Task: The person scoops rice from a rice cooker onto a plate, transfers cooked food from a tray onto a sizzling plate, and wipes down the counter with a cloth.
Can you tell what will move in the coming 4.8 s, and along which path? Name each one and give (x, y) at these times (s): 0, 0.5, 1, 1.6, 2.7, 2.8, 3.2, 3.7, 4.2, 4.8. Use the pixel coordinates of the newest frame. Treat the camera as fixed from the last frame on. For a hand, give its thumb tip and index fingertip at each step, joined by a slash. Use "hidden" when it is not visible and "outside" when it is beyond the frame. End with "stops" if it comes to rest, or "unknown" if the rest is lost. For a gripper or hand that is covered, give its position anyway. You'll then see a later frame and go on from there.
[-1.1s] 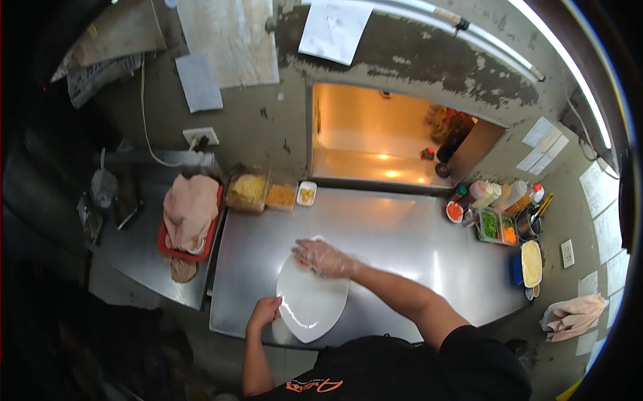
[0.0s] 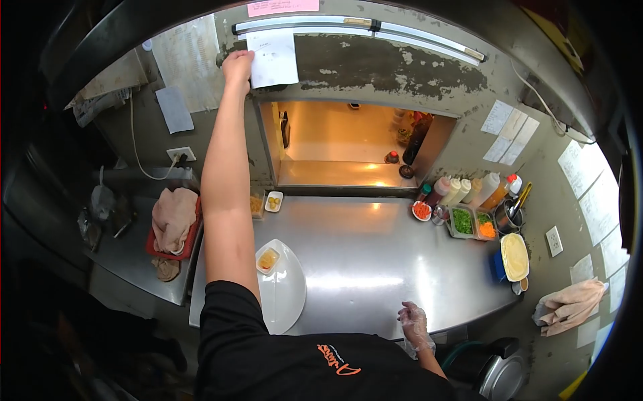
left hand: (253, 51)/(251, 52) (246, 55)/(240, 50) (353, 286)/(350, 307) (336, 278)/(344, 277) (242, 375)/(242, 367) (231, 379)/(232, 372) outside outside unknown
right hand: (403, 313)/(403, 303) (392, 297)/(389, 288) (381, 309)/(378, 304) (353, 300)/(349, 297) (248, 344)/(245, 345) (226, 358)/(221, 356) (102, 334)/(104, 334) (82, 335)/(82, 336) (154, 357)/(156, 356) (130, 379)/(134, 379)

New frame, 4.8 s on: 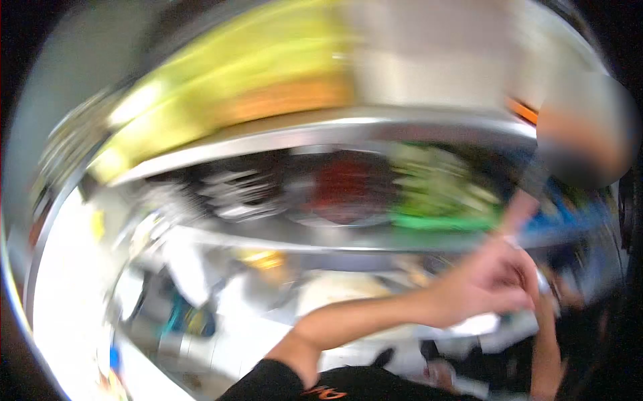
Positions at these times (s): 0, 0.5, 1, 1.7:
left hand: (522, 298)/(520, 206) (190, 380)/(192, 370) (209, 375)/(209, 370) outside
right hand: (449, 335)/(444, 338) (275, 331)/(280, 336) (224, 351)/(230, 351) outside

